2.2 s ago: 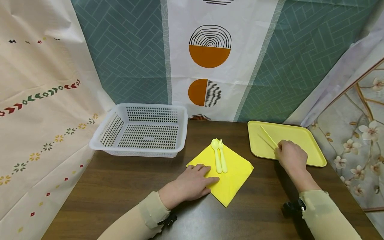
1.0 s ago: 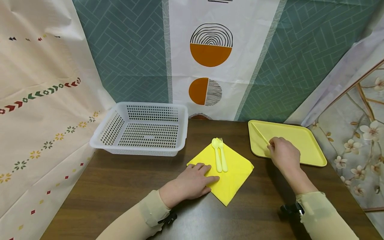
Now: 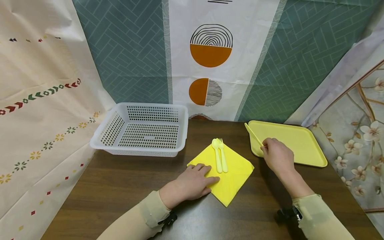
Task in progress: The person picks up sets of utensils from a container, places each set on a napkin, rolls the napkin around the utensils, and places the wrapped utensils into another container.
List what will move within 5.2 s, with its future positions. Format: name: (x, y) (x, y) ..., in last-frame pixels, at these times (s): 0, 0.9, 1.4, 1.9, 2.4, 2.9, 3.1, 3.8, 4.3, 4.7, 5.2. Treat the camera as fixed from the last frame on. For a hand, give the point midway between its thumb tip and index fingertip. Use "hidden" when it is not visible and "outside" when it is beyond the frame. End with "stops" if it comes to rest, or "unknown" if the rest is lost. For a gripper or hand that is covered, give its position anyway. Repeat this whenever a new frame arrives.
yellow plastic knife: (256, 139) (246, 141) (242, 142) (237, 144) (234, 145) (233, 147) (232, 148) (231, 151) (230, 153) stops
right hand: (262, 147) (252, 151) (247, 153) (243, 154) (239, 157) (237, 158) (237, 158) (234, 158) (231, 157) stops

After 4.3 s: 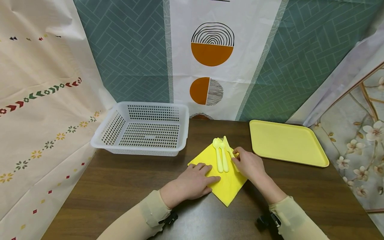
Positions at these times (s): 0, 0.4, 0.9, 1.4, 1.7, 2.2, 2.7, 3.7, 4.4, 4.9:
right hand: (232, 156) (231, 156) (230, 156) (229, 157) (228, 158) (228, 159) (229, 159) (233, 169) (233, 182) (235, 190)

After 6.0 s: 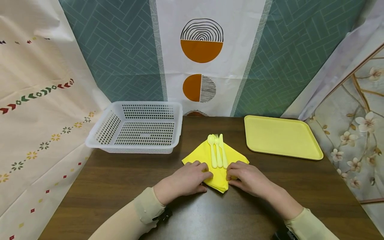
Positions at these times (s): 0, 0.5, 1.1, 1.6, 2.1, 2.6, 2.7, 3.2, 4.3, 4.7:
yellow napkin: (218, 167) (218, 167) (218, 166) (218, 164) (218, 162) (218, 160) (218, 160) (218, 157) stops
left hand: (206, 185) (206, 183) (206, 176) (206, 171) (206, 166) (206, 164) (205, 163) (205, 158) (204, 154) (202, 154)
right hand: (227, 184) (226, 181) (227, 177) (227, 172) (228, 169) (229, 170) (229, 168) (227, 161) (225, 157) (225, 157)

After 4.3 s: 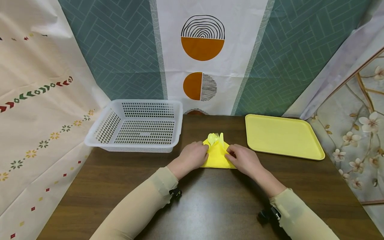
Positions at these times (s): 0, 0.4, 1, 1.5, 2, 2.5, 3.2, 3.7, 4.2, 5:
left hand: (204, 153) (202, 153) (204, 150) (205, 151) (211, 162) (217, 171) (216, 175) (217, 174) stops

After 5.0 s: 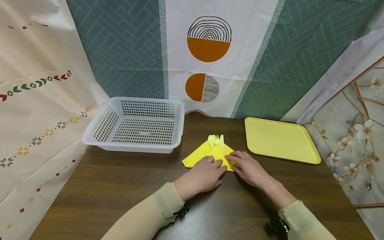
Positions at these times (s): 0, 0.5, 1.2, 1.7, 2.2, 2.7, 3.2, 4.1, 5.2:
right hand: (227, 164) (229, 164) (234, 165) (238, 163) (241, 165) (243, 169) (240, 169) (240, 163) (239, 165)

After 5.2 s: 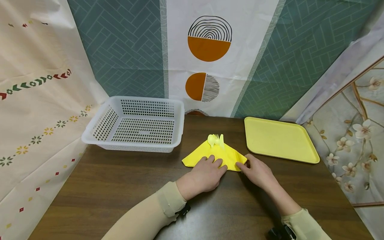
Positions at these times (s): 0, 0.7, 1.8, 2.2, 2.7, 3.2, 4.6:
right hand: (239, 165) (239, 169) (236, 167) (236, 167) (236, 163) (233, 164) (229, 163)

